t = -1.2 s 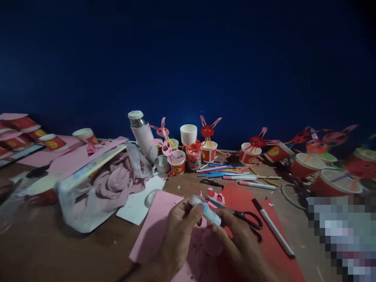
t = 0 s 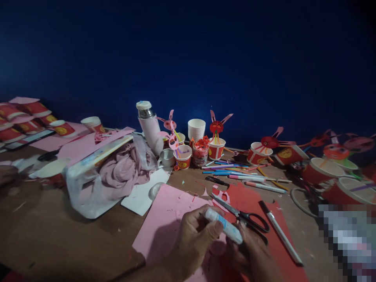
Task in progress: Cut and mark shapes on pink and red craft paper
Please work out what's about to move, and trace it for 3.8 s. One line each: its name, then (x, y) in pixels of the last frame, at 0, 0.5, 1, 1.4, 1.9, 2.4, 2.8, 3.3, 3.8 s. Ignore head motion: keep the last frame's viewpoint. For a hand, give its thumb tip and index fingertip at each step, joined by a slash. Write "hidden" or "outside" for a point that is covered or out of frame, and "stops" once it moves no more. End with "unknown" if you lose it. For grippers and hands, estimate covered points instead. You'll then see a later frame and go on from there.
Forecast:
white and blue glue stick: (224, 226) (225, 228) (225, 229) (224, 230) (228, 228) (251, 234) (240, 235) (229, 230) (229, 232)
left hand: (223, 222)/(222, 224) (227, 226)/(223, 229) (227, 225)/(226, 228) (228, 225)/(224, 229) (225, 223)/(224, 224) (216, 265)/(219, 249) (217, 275)/(216, 253) stops
right hand: (237, 224)/(234, 253) (234, 222)/(236, 256) (236, 221)/(239, 258) (234, 223)/(238, 261) (230, 240)/(230, 223) (251, 232)/(248, 234) (240, 237)/(237, 234) (227, 227)/(228, 230) (225, 229)/(229, 233)

